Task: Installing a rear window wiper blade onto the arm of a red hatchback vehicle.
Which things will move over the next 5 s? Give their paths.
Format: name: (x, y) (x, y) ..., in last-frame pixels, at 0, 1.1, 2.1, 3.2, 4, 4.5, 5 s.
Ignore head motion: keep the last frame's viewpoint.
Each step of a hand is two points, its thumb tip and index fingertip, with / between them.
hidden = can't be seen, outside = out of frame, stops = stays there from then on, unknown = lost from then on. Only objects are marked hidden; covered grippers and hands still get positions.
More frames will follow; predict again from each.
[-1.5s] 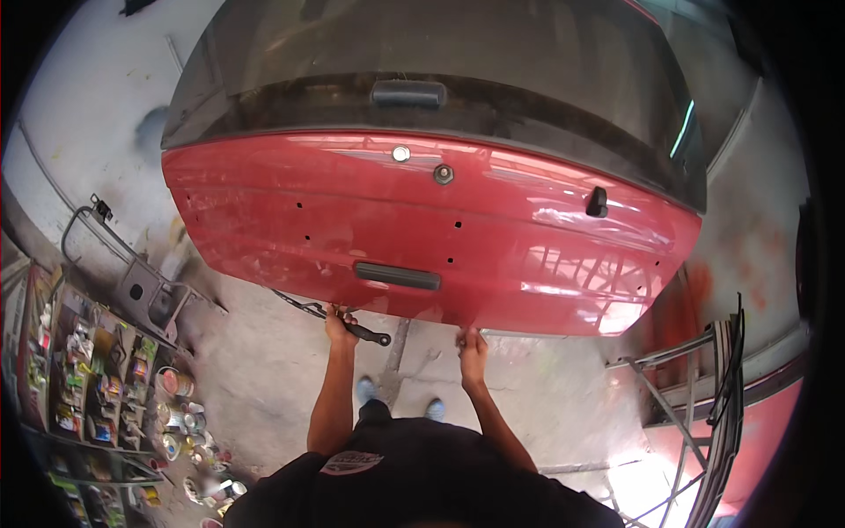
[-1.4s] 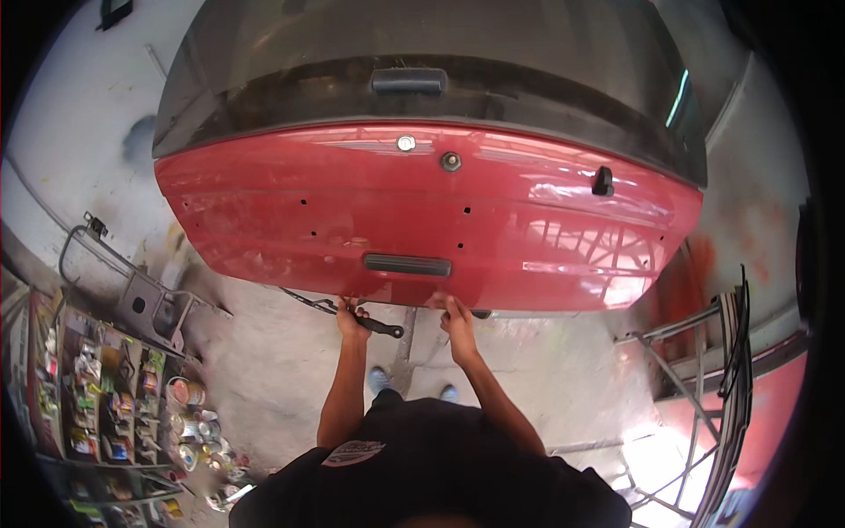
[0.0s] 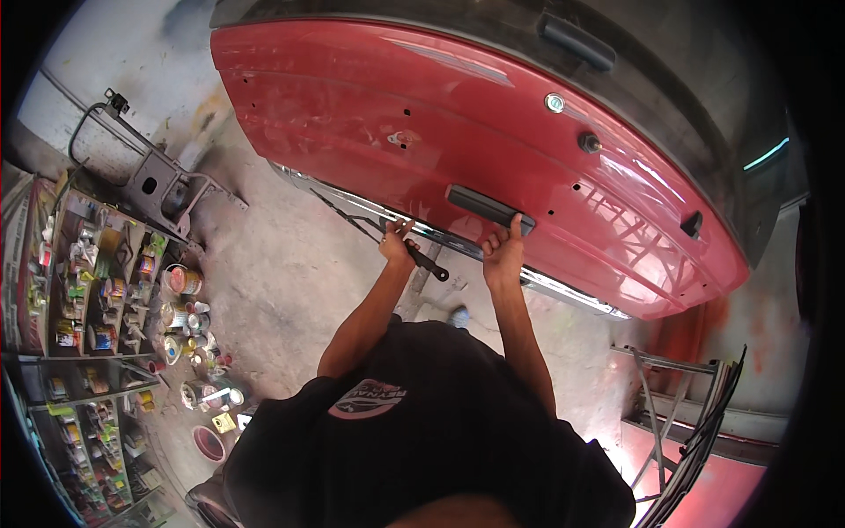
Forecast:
black wiper arm with blade: (380, 236) (328, 249) (347, 180) (586, 51) (620, 190) (632, 205) (641, 213)
red hatchback tailgate with window: (541, 145) (543, 144) (528, 133) (559, 121) stops
left hand: (385, 223)/(401, 221) (335, 239)/(354, 238) (358, 191)/(385, 200) (571, 139)/(566, 149) (542, 223)/(528, 214) (520, 230)/(511, 202) (522, 198)/(525, 172)
right hand: (521, 215)/(506, 221) (524, 200)/(513, 207) (510, 210)/(502, 212) (504, 220)/(511, 199) (614, 202)/(589, 202) (632, 212)/(610, 208) (645, 217)/(629, 210)

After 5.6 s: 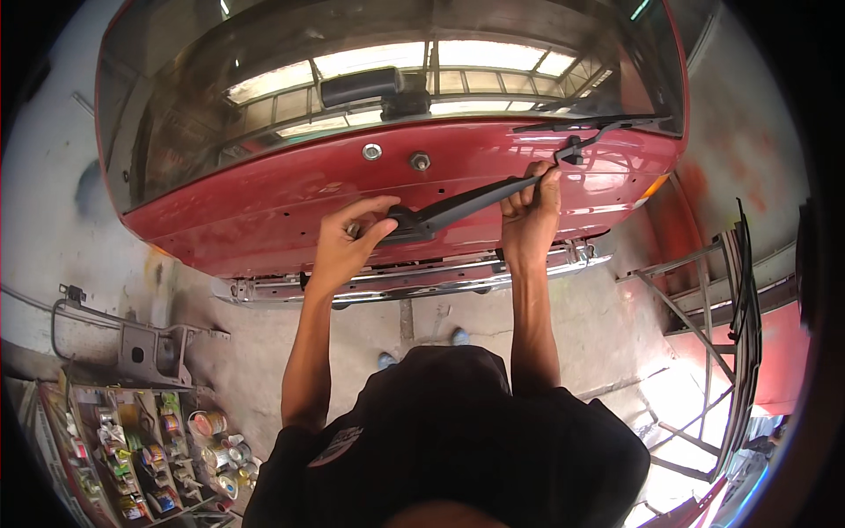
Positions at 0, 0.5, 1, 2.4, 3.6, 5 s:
black wiper arm with blade: (535, 178) (541, 161) (558, 174) (578, 195) (581, 182) (579, 214)
left hand: (395, 224)/(395, 201) (408, 187)/(402, 172) (461, 252)/(451, 225) (485, 285)/(474, 268) (433, 203)/(422, 189) (415, 169)/(415, 164)
right hand: (560, 171)/(537, 174) (576, 156)/(554, 157) (593, 157)/(572, 162) (616, 166)/(593, 184) (614, 188)/(578, 183) (572, 222)/(539, 196)

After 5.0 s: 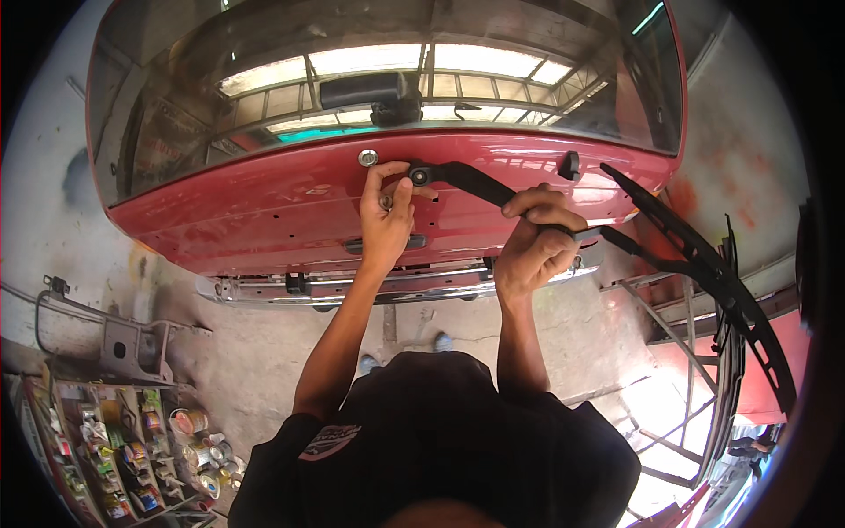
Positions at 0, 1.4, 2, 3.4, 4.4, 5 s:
black wiper arm with blade: (574, 232) (572, 255) (583, 217) (546, 282) (559, 255) (568, 184)
left hand: (408, 177)/(408, 171) (418, 199)/(408, 190) (438, 217)/(423, 208) (428, 200)/(426, 197) (427, 207)/(424, 177) (435, 216)/(420, 196)
right hand: (570, 244)/(537, 214) (595, 277)/(556, 243) (634, 242)/(555, 219) (571, 317)/(531, 275) (595, 270)/(535, 250) (593, 149)/(515, 177)

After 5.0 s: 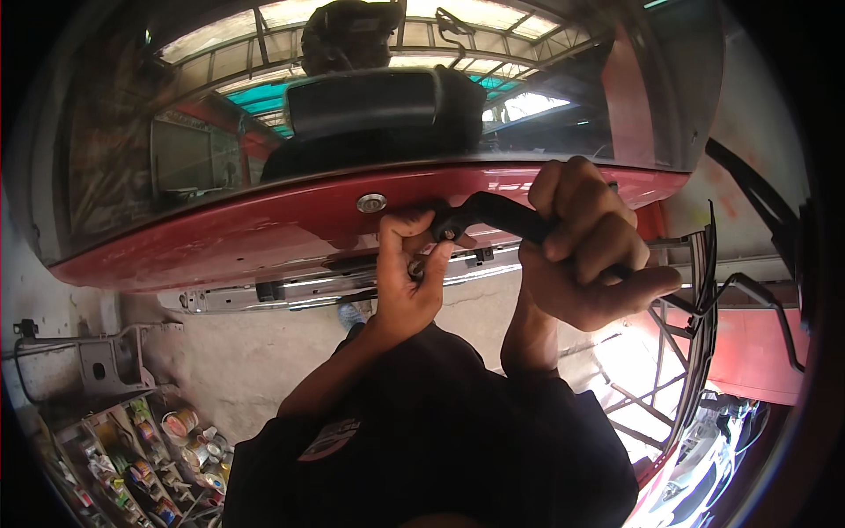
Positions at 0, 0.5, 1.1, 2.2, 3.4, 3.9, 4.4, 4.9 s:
black wiper arm with blade: (634, 280) (636, 280) (633, 295) (604, 152) (577, 128) (585, 125) (571, 118) (565, 125)
left hand: (448, 249)/(431, 225) (449, 241)/(439, 201) (446, 246)/(427, 224) (417, 245)/(397, 232) (418, 237)/(401, 215) (420, 235)/(402, 214) (406, 230)/(391, 210) (397, 230)/(380, 209)
right hand: (688, 290)/(587, 275) (675, 342)/(584, 267) (674, 348)/(596, 284) (646, 155)/(575, 182) (588, 123)/(550, 116) (582, 123)/(557, 109) (551, 113)/(555, 109) (546, 128)/(562, 131)

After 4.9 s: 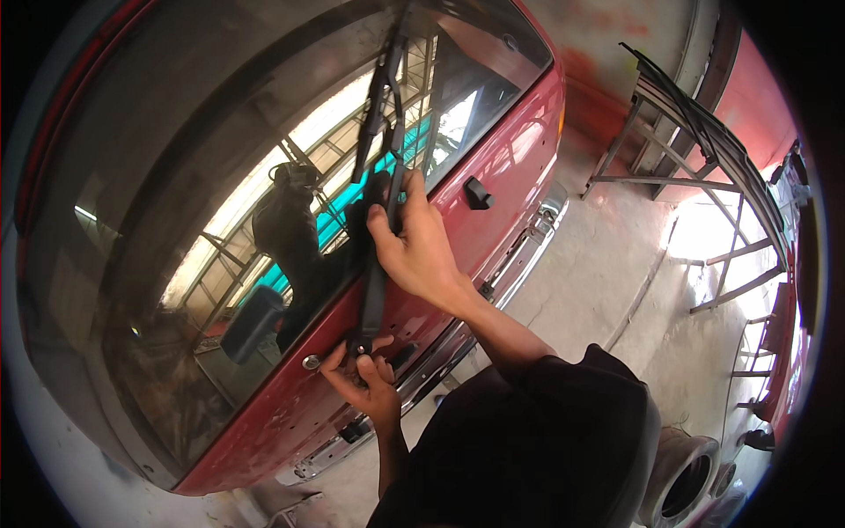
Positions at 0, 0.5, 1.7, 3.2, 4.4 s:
black wiper arm with blade: (397, 182) (455, 221) (461, 227) (424, 231) (459, 248)
left hand: (358, 356)/(345, 347) (352, 360)/(342, 345) (341, 361)/(334, 339) (353, 359)/(343, 344) (357, 355)/(350, 338)
right hand: (375, 210)/(394, 194) (428, 232)/(444, 218) (455, 224)/(445, 240) (426, 198)/(419, 220) (474, 217)/(456, 244)

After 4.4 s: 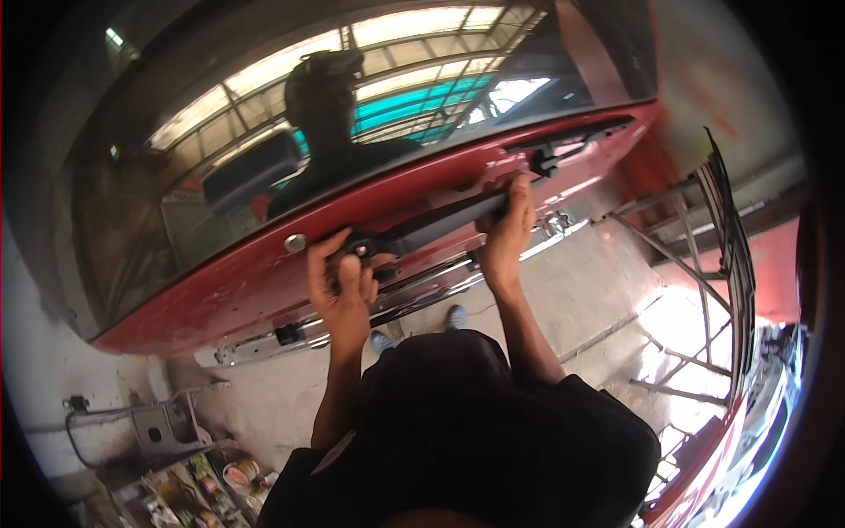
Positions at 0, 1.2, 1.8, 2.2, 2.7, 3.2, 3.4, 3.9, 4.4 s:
black wiper arm with blade: (502, 197) (500, 192) (495, 176) (501, 179) (500, 196) (499, 200) (500, 207) (496, 225) (497, 229)
left hand: (346, 255)/(344, 234) (335, 251)/(337, 222) (318, 248)/(318, 221) (318, 251)/(315, 227) (334, 254)/(341, 228) (360, 260)/(349, 235) (359, 262)/(345, 247) (376, 280)/(356, 282) (418, 281)/(413, 293)
right hand: (528, 177)/(495, 193) (518, 201)/(482, 217) (510, 170)/(487, 161) (508, 179)/(485, 181) (522, 186)/(494, 201) (455, 217)/(455, 237) (439, 234)/(437, 241) (455, 277)/(439, 251) (512, 261)/(483, 245)

